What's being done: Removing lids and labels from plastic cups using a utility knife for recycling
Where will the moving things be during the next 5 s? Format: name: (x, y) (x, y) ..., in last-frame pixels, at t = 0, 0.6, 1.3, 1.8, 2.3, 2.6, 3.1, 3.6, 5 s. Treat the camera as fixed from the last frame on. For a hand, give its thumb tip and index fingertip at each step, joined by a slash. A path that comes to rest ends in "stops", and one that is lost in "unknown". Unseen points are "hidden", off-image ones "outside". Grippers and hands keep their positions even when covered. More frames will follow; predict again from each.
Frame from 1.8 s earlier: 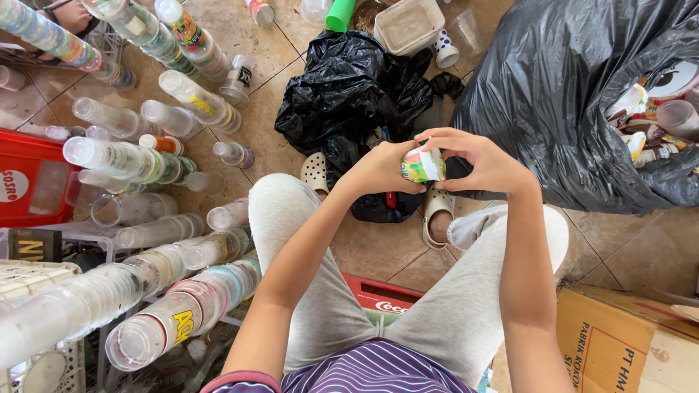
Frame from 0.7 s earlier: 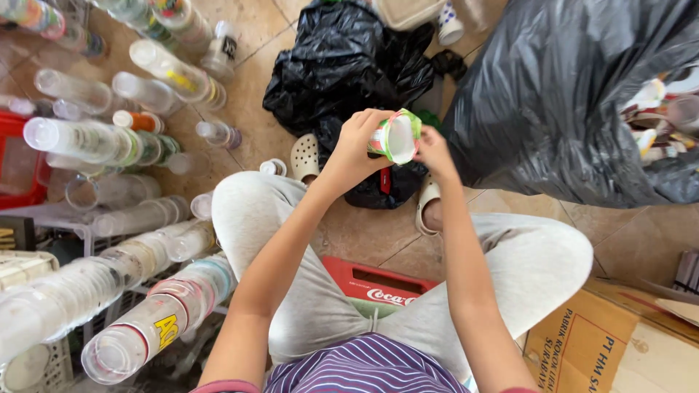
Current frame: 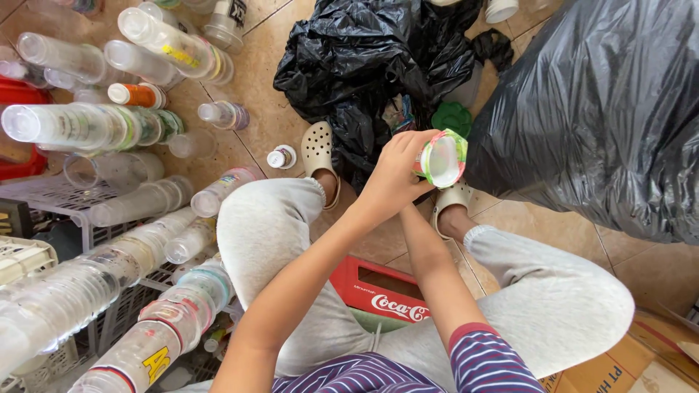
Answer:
green and white Ale-Ale plastic cup: (441, 159) (395, 113) (386, 154) (379, 156) (379, 163) (381, 164) (380, 166) (383, 170) (381, 182)
red utility knife: (378, 188) (386, 174) (407, 316) (368, 375) (402, 293) (421, 301) (419, 276) (418, 267) (416, 245)
left hand: (439, 180)/(441, 131) (402, 135)/(388, 90) (396, 152)/(385, 125) (380, 155)/(381, 132) (378, 157)/(388, 138) (378, 156)/(387, 141) (385, 175)/(385, 143) (391, 181)/(387, 149) (381, 205)/(390, 167)
right hand: (390, 158)/(393, 150) (381, 168)/(382, 163) (455, 175)/(459, 146) (428, 179)/(426, 160) (423, 180)/(426, 165) (423, 180)/(429, 162) (425, 186)/(430, 167) (426, 188)/(430, 170) (428, 191)/(433, 174)

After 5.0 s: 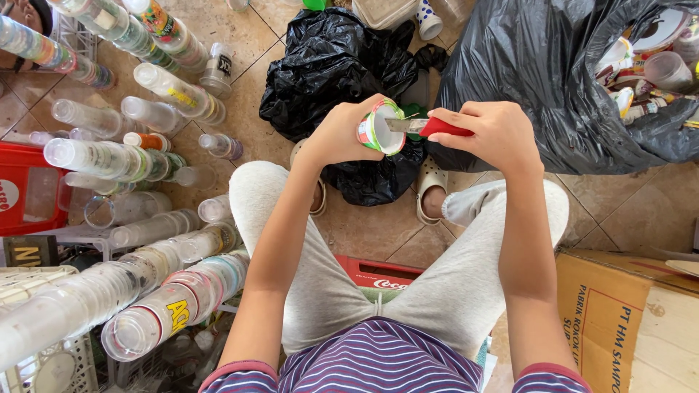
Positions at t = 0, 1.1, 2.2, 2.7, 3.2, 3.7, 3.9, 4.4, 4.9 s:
green and white Ale-Ale plastic cup: (381, 128) (385, 126) (383, 127) (379, 120) (367, 110) (358, 106) (363, 103) (363, 100) (365, 93)
red utility knife: (435, 128) (434, 125) (411, 107) (416, 101) (425, 88) (422, 86) (418, 90) (417, 91) (429, 81)
left hand: (382, 154)/(391, 111) (397, 156)/(399, 109) (391, 157)/(393, 113) (384, 150)/(384, 125) (377, 141)/(373, 88) (355, 93)/(390, 70) (362, 86)/(378, 80) (362, 79)/(379, 77) (372, 63)/(380, 79)
right hand: (433, 135)/(438, 116) (431, 136)/(432, 112) (410, 125)/(415, 114) (403, 110)/(407, 122) (408, 103)/(407, 104) (432, 75)/(399, 102) (428, 76)/(392, 100) (424, 79)/(392, 101) (424, 67)/(401, 80)

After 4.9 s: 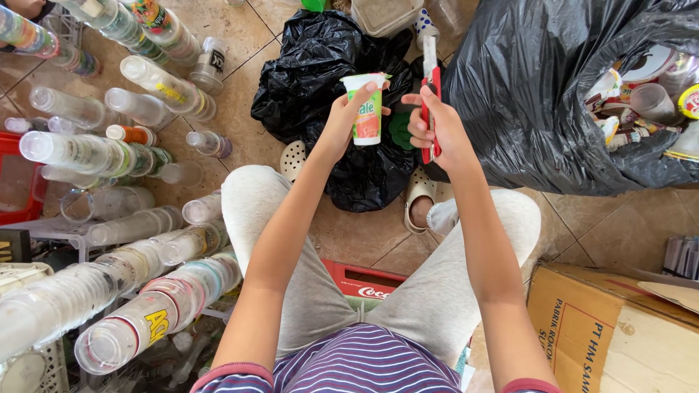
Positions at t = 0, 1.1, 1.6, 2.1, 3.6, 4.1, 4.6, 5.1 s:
green and white Ale-Ale plastic cup: (367, 109) (368, 108) (372, 112) (369, 120) (363, 127) stops
red utility knife: (430, 100) (460, 98) (447, 99) (416, 132) (416, 129) (415, 128) (413, 133) (411, 128)
left hand: (376, 81)/(382, 95) (372, 87)/(381, 81) (386, 137)/(374, 84) (394, 147)/(367, 90) (338, 82)/(380, 80) (338, 90)/(373, 78) stops
right hand: (427, 87)/(403, 98) (431, 123)/(426, 104) (447, 102)/(425, 101) (423, 146)/(407, 111) (421, 136)/(408, 109) (421, 137)/(409, 108) (417, 138)/(403, 110) (416, 135)/(403, 104)

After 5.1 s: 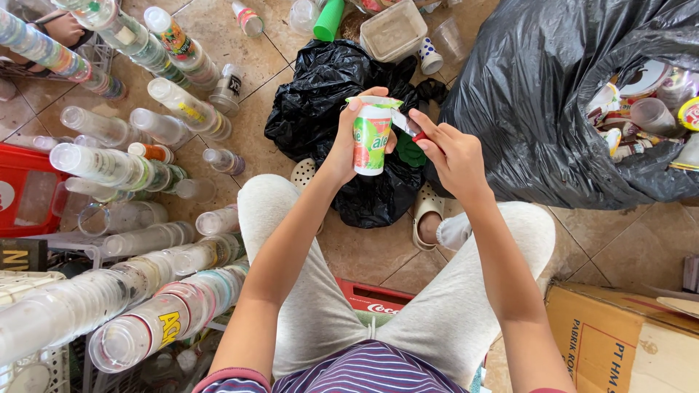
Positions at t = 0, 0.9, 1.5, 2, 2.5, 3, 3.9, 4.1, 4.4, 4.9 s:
green and white Ale-Ale plastic cup: (371, 136) (369, 124) (365, 126) (367, 128) (365, 121) (362, 125) (378, 146) stops
red utility knife: (417, 133) (419, 136) (416, 142) (416, 139) (413, 132) (449, 120) (423, 138) stops
left hand: (352, 101)/(384, 91) (373, 136)/(368, 85) (368, 148)/(364, 90) (368, 147)/(369, 92) (372, 138)/(361, 86) (352, 111)/(370, 83) (357, 100)/(393, 101) (361, 101)/(397, 103) stops
right hand: (422, 140)/(410, 111) (423, 143)/(412, 112) (421, 148)/(407, 118) (419, 145)/(408, 116) (413, 138)/(407, 109) (452, 119)/(443, 97) (411, 143)/(411, 110) (412, 144)/(411, 112) (413, 142)/(408, 112) (418, 142)/(410, 111)

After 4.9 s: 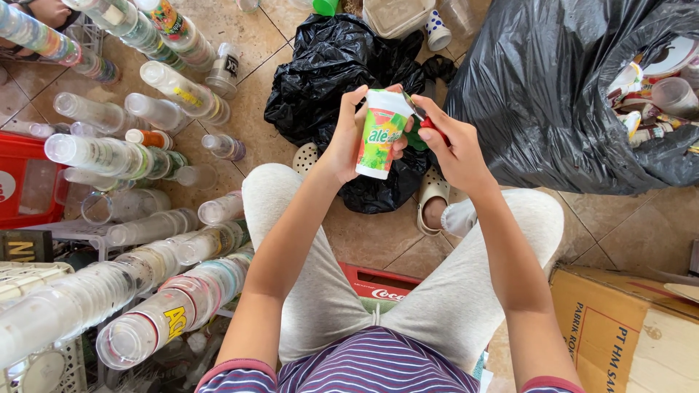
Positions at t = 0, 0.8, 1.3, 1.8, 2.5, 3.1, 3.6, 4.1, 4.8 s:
red utility knife: (428, 124) (437, 131) (432, 131) (420, 118) (419, 124) (416, 133) (414, 132) (417, 128) (425, 127)
left hand: (361, 85)/(403, 89) (385, 90)/(397, 93) (386, 91)/(401, 97) (377, 82)/(394, 94) (382, 89)/(386, 105) (377, 97)/(373, 100) (374, 105)/(365, 81) (370, 108)/(368, 82) (365, 111)/(379, 83)
right hand: (424, 130)/(415, 97) (434, 135)/(417, 102) (435, 133)/(413, 112) (424, 124)/(410, 100) (420, 127)/(408, 105) (405, 134)/(402, 109) (403, 133)/(402, 108) (411, 132)/(407, 107) (423, 130)/(420, 106)

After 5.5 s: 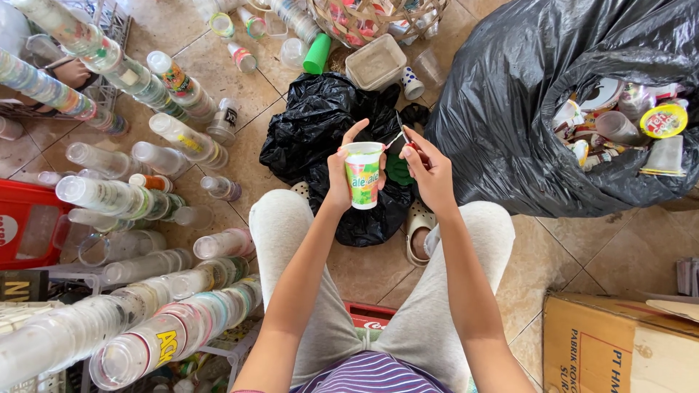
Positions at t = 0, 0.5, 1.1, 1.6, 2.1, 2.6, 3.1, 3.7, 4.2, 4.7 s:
green and white Ale-Ale plastic cup: (364, 175) (362, 179) (346, 156) (341, 152) (339, 151) (344, 153) (346, 150) (350, 155) (357, 160) (358, 162)
red utility knife: (413, 146) (420, 144) (396, 142) (395, 137) (390, 139) (393, 136) (392, 133) (392, 152) (405, 159) (407, 160)
left hand: (339, 146)/(363, 119) (338, 145)/(373, 120) (338, 128)/(355, 136) (334, 125)/(348, 134) (332, 126)/(346, 135) (340, 128)/(350, 136) (337, 127)/(351, 134) (336, 125)/(364, 140) (347, 135)/(369, 128) (349, 139)/(369, 128)
right hand: (408, 149)/(408, 129) (414, 146)/(414, 126) (383, 136)/(382, 131) (382, 136)/(387, 133) (379, 139)/(382, 136) (381, 135)/(383, 129) (380, 126)/(385, 124) (378, 149)/(373, 127) (386, 154)/(383, 138) (388, 157)/(384, 141)

